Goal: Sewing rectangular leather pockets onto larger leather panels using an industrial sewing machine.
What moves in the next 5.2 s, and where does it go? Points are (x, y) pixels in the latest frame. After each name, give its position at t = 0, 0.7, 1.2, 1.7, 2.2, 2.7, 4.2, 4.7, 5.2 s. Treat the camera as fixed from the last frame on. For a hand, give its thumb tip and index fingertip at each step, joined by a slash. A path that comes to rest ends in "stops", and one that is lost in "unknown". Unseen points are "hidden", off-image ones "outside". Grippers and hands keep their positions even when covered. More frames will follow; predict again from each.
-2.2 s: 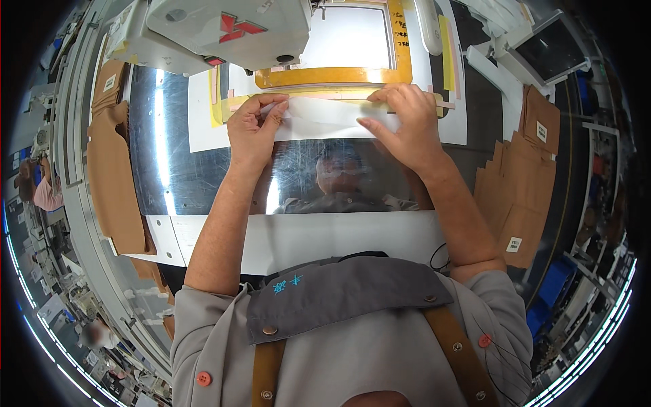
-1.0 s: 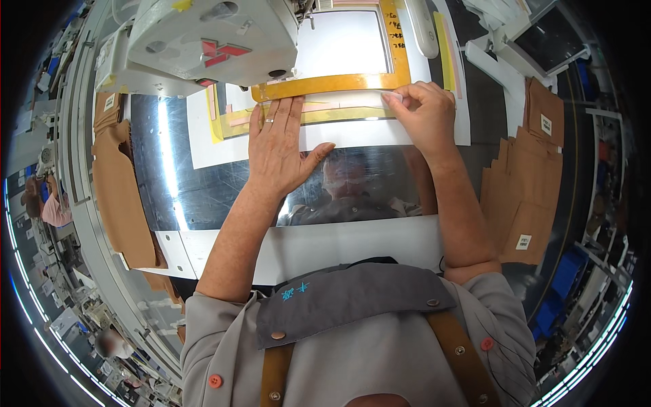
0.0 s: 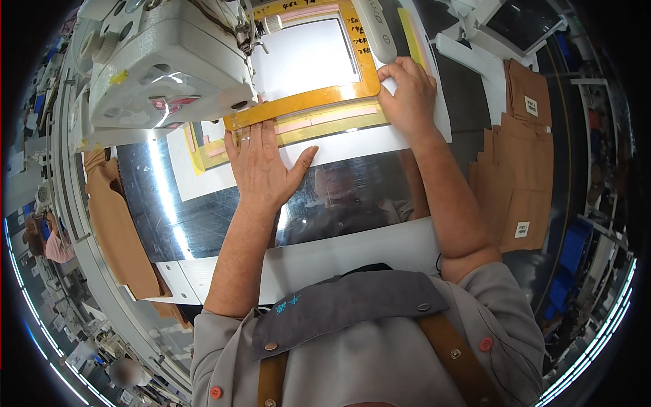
left hand: (313, 148)/(265, 109) (316, 146)/(276, 107) (322, 135)/(277, 99) (318, 133)/(273, 101) (311, 140)/(271, 103) (306, 147)/(265, 107) (306, 145)/(268, 107) (303, 141)/(277, 102) (302, 137)/(271, 101)
right hand: (377, 84)/(381, 81) (361, 94)/(357, 74) (341, 102)/(342, 80) (360, 97)/(365, 76) (382, 88)/(382, 75) (380, 85)/(383, 84) (344, 136)/(339, 115) (292, 166)/(298, 115) (333, 132)/(345, 81)

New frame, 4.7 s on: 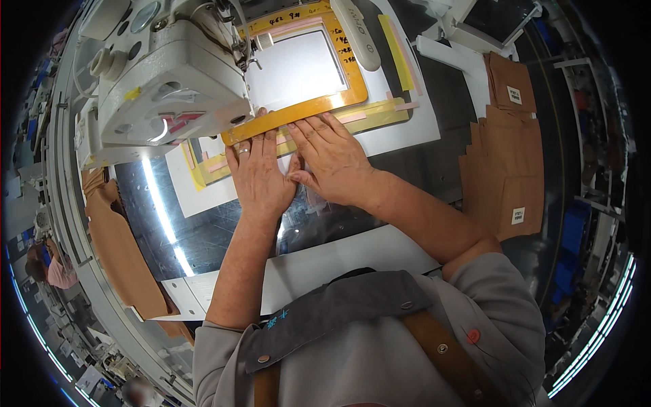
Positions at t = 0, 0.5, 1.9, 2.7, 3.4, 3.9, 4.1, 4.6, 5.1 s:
large brown leather panel: (120, 252) (120, 252) (124, 261) (241, 185) (318, 213) (310, 236) (314, 238) (291, 245) (310, 220)
left hand: (299, 150)/(271, 115) (297, 147)/(265, 114) (123, 194)/(109, 198) (322, 258)/(315, 256) (266, 233)/(257, 238) (274, 206)/(254, 189) (285, 206)/(270, 204) (245, 228)/(232, 203) (227, 188)/(218, 171)
right hand: (290, 175)/(292, 126) (327, 140)/(334, 90) (381, 115)/(396, 81) (384, 129)/(383, 110) (340, 184)/(343, 164) (327, 209)/(306, 170) (319, 199)/(307, 155) (373, 287)/(359, 263) (375, 192)/(380, 180)

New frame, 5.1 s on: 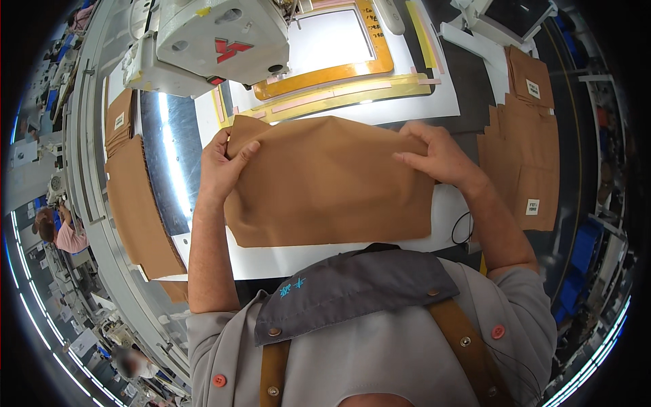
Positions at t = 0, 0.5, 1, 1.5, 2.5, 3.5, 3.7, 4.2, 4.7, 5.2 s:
large brown leather panel: (331, 181) (333, 162) (339, 144) (324, 73) (338, 62) (337, 59) (328, 61) (334, 62) (337, 59) (328, 58)
left hand: (253, 144)/(245, 128) (243, 130)/(236, 127) (242, 106)/(237, 103) (215, 75)/(208, 68) (263, 138)/(230, 110) (262, 139)/(239, 112) (261, 139)/(239, 112) unknown
right hand: (396, 158)/(401, 149) (408, 117)/(401, 103) (408, 83)/(409, 78) (376, 5)/(377, 2) (407, 105)/(412, 69) (415, 101)/(426, 72) (421, 76)/(432, 53) (399, 8)/outside (412, 99)/(420, 71) (426, 98)/(427, 74)

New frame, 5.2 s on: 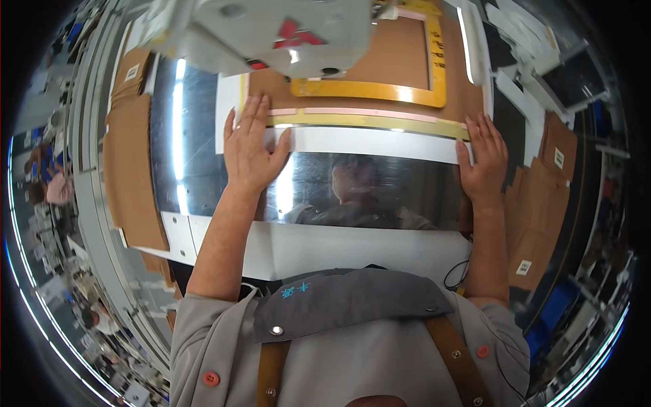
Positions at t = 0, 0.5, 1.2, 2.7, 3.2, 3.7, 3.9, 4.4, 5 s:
left hand: (283, 132)/(264, 99) (294, 126)/(271, 92) (292, 127)/(279, 97) (288, 130)/(274, 104) (295, 129)/(280, 103) (295, 129)/(281, 104) (296, 129)/(282, 104) (294, 129)/(281, 104) (169, 406)/outside
right hand: (461, 140)/(469, 117) (470, 135)/(476, 114) (471, 129)/(476, 111) (472, 135)/(476, 114) (481, 135)/(482, 114) (482, 135)/(484, 114) (482, 135)/(484, 114) (481, 136)/(484, 115) (477, 131)/(488, 111)

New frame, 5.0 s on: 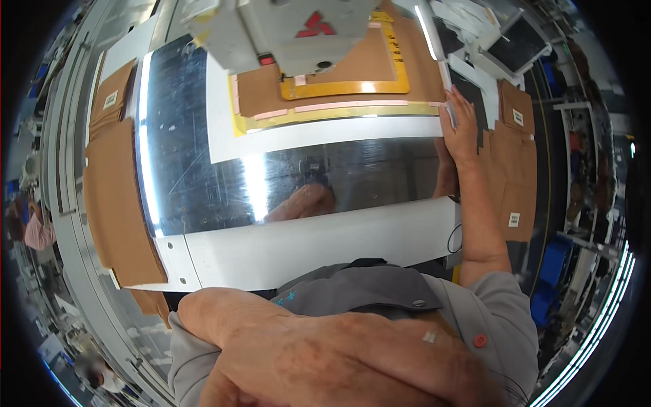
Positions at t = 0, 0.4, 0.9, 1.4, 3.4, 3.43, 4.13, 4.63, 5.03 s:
brown pocket with white label: (516, 108) (516, 108) (514, 106) (515, 107) (337, 198) (338, 196) (358, 70) (354, 60) (352, 61)
left hand: outside outside (277, 194)/(318, 203) (211, 210)/(250, 218) (298, 161)/(310, 166) (301, 157)/(313, 163) (325, 102)/(315, 93) (310, 115)/(307, 87) (315, 114)/(306, 83)
right hand: (441, 109)/(448, 91) (466, 84)/(473, 76) (499, 109)/(502, 110) (503, 109)/(502, 112) (348, 161)/(354, 141) (345, 160)/(350, 140) (331, 38)/(334, 34) (320, 26)/(324, 22) (318, 25)/(321, 21)

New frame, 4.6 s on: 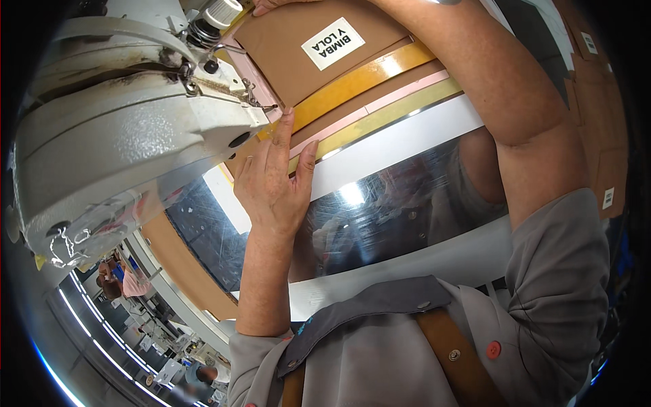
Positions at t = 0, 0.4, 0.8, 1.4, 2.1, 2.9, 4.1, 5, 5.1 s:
brown pocket with white label: (323, 43) (321, 46) (319, 48) (318, 53) (313, 58) (294, 87) (295, 79) hidden hidden
left hand: (312, 142)/(287, 111) (318, 137)/(285, 105) (317, 137)/(285, 101) (317, 139)/(285, 97) (309, 140)/(284, 103) (306, 136)/(282, 109) (337, 146)/(290, 97) (366, 121)/(310, 84) (365, 122)/(310, 85)
right hand: (264, 15)/(266, 5) (260, 15)/(261, 6) (268, 4)/outside (263, 12)/(270, 3) (257, 45)/(260, 32) (260, 65)/(241, 53) (299, 92)/(284, 83) (293, 55)/(281, 38) (292, 56)/(281, 39)

